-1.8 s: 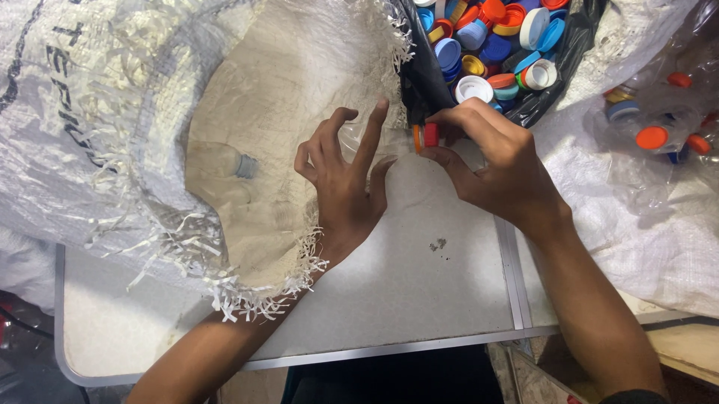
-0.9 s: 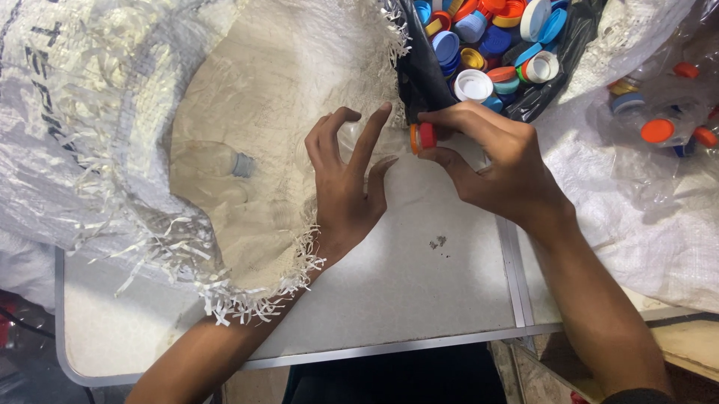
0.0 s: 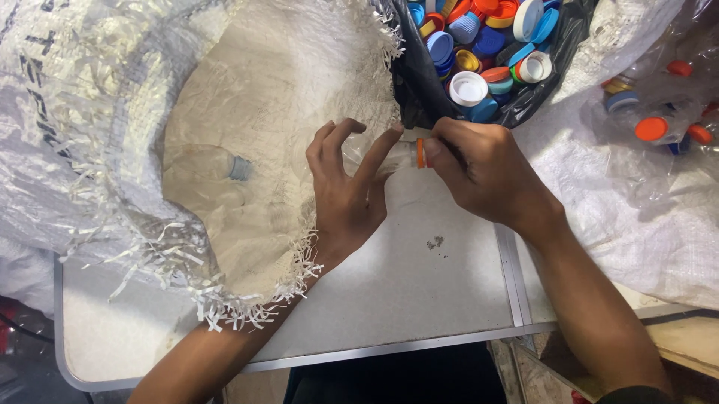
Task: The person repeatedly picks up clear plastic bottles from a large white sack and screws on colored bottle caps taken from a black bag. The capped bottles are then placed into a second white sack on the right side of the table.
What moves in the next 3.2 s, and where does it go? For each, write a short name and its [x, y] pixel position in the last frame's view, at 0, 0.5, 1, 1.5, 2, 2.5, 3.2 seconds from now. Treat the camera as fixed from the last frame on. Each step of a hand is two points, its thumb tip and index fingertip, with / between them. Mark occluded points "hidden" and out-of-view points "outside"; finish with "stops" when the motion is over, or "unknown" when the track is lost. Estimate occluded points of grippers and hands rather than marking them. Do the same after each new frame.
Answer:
clear bottle with orange neck ring: [364, 154] [366, 154] [373, 165] [368, 164] [376, 168] [377, 165] [707, 140]
red bottle cap: [430, 153] [432, 149] [439, 168] [439, 167] [444, 172] [444, 164] hidden
left hand: [381, 170]/[397, 127] [391, 172]/[402, 135] [407, 180]/[416, 148] [386, 172]/[420, 153] [411, 187]/[425, 157] [377, 167]/[423, 152] [416, 182]/[395, 130]
right hand: [426, 149]/[434, 148] [423, 149]/[438, 156] [439, 146]/[452, 154] [449, 132]/[447, 164] [457, 150]/[457, 166] [456, 131]/[445, 162] [678, 161]/[689, 158]

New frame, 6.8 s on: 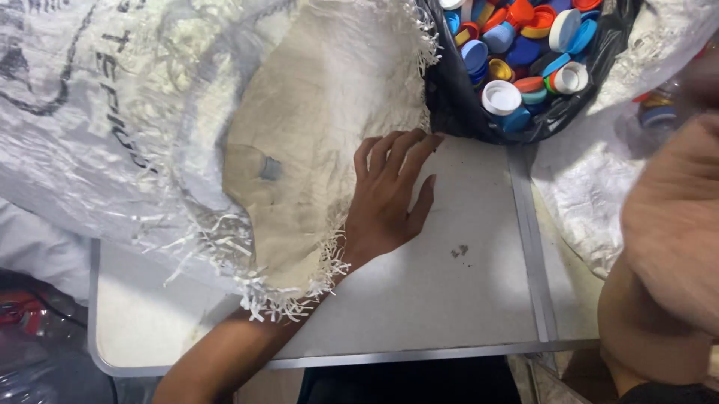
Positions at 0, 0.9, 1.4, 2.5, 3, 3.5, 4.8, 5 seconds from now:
clear bottle with gray-blue neck: [245, 164] [267, 156] [368, 153] [372, 159] [372, 159] [361, 154] [359, 158] [358, 159]
light blue bottle cap: [474, 55] [474, 55] [474, 55] [486, 83] [514, 68] [435, 145] [442, 156] [443, 163]
left hand: [429, 183]/[436, 137] [431, 206]/[421, 203] [404, 177]/[405, 115] [422, 177]/[407, 125] [427, 172]/[412, 129] [425, 165]/[397, 118] [417, 168]/[408, 122] [418, 169]/[409, 124]

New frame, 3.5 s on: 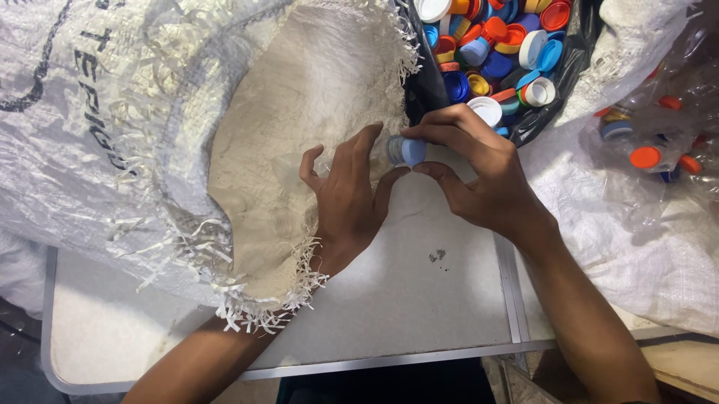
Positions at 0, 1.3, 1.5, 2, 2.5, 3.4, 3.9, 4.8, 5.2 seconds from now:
light blue bottle cap: [412, 151] [419, 163] [420, 170] [421, 163] [492, 80] stops
dark blue bottle cap: [455, 86] [455, 86] [455, 86] [455, 86] [455, 86] [421, 163] [408, 164] [417, 171] [413, 169]
left hand: [402, 172]/[375, 125] [394, 174]/[386, 130] [395, 175]/[387, 131] [393, 176]/[384, 131] [398, 177]/[385, 130] [396, 174]/[378, 129] [393, 174]/[379, 132] [387, 177]/[390, 135] [386, 176]/[389, 128]
right hand: [419, 165]/[408, 130] [407, 173]/[426, 162] [422, 164]/[438, 170] [414, 173]/[431, 153] [468, 117]/[471, 91] [419, 182]/[423, 139] [408, 184]/[403, 150] [401, 169]/[423, 168] [398, 174]/[421, 154]

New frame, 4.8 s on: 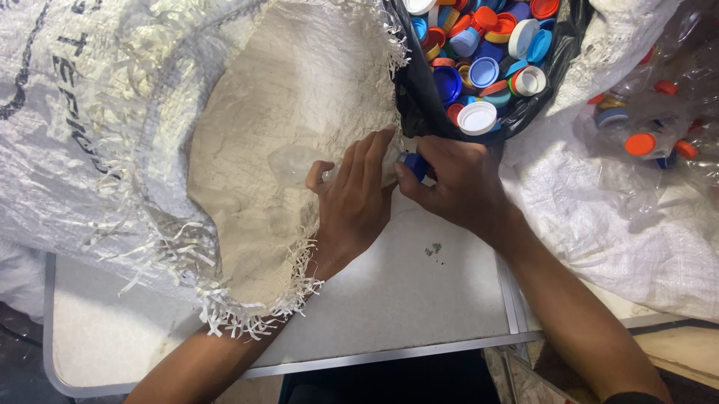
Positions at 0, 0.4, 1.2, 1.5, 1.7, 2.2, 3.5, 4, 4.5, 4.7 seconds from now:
clear bottle with gray-blue neck: [339, 166] [339, 167] [345, 169] [608, 137] hidden hidden [664, 76] stops
dark blue bottle cap: [413, 167] [409, 165] [425, 168] outside hidden hidden [638, 104] stops
white bottle cap: [476, 118] [476, 118] [476, 118] [476, 118] [476, 118] [476, 118] [476, 118] [480, 117] [422, 149] [423, 153]
left hand: [384, 174]/[385, 131] [383, 173]/[384, 124] [390, 178]/[386, 137] [428, 201]/[425, 170] [426, 199]/[437, 164] [434, 228]/[446, 207] [380, 174]/[382, 132] [385, 176]/[382, 127] [380, 171]/[394, 127] [378, 172]/[392, 126]
right hand: [398, 166]/[420, 164] [394, 171]/[417, 150] [402, 161]/[418, 140] [669, 165]/[665, 157] outside [527, 100]/[516, 91] [409, 158]/[419, 129] [467, 134]/[489, 81] [427, 173]/[422, 130] [430, 175]/[424, 135]

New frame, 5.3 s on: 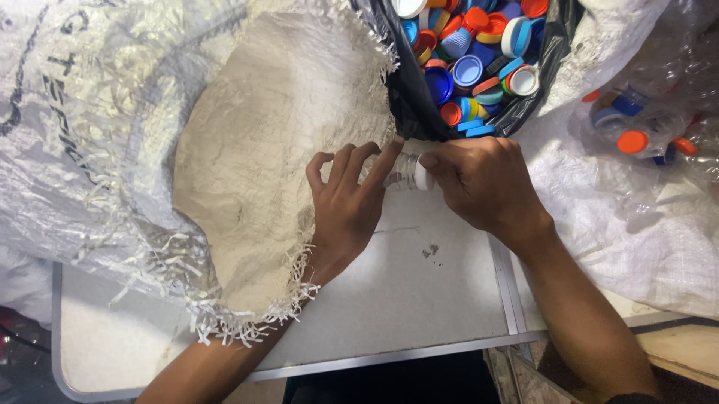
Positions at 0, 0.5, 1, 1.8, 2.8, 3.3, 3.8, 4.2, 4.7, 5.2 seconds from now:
clear bottle with plain neck: [357, 172] [360, 171] [364, 179] [364, 190] [362, 189] [361, 185] [485, 140] hidden hidden hidden
white bottle cap: [425, 172] [426, 173] [428, 173] [424, 183] hidden hidden [569, 155] hidden hidden hidden
left hand: [379, 180]/[396, 141] [376, 175]/[395, 142] [378, 188]/[396, 152] [398, 199]/[393, 155] [385, 196]/[394, 162] [384, 192]/[397, 160] [412, 196]/[391, 157] [408, 197]/[408, 162] [424, 223]/[429, 206] [424, 275]/[410, 257]
right hand: [422, 165]/[442, 166] [413, 177]/[421, 149] [411, 168]/[432, 166] [402, 188]/[427, 176] [415, 158]/[433, 188] [417, 159]/[434, 182] [524, 156]/[543, 128] [651, 73]/[672, 67] [644, 91]/[623, 70] [264, 156]/[236, 121]

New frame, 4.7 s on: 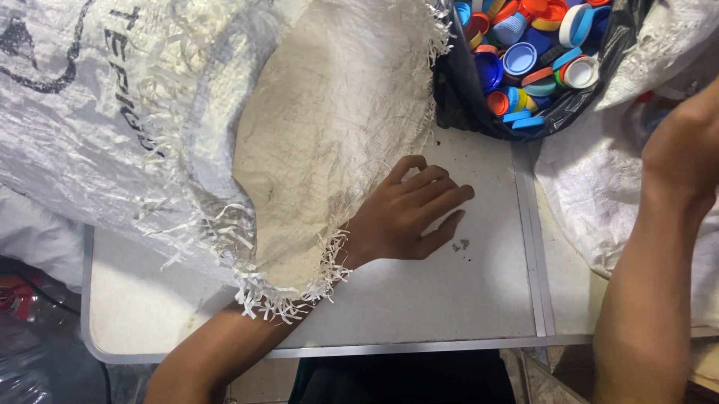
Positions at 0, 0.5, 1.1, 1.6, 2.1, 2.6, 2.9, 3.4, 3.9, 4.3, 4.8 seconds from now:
clear bottle with red neck ring: hidden hidden [359, 26] [359, 70] [384, 114] [387, 118] [391, 121] [391, 125] stops
red-orange bottle cap: [498, 102] [498, 102] [498, 102] [498, 102] [498, 102] [498, 102] [498, 102] [505, 103] [504, 103] [499, 114] [506, 115]
left hand: [459, 210]/[469, 192] [455, 264]/[443, 244] [430, 199]/[427, 198] [387, 127]/[336, 89] [417, 151]/[366, 82] [429, 178]/[413, 90] [434, 180]/[418, 96] [441, 181]/[421, 100] stops
right hand: [713, 86]/[692, 62] [297, 130]/[273, 91] [339, 85]/[326, 38] [422, 149]/[431, 92] [493, 123]/[482, 116] [504, 116]/[512, 86] [505, 109]/[513, 90] [516, 102]/[512, 85] [514, 108]/[503, 90] [504, 117]/[508, 101] [505, 133]/[501, 106]

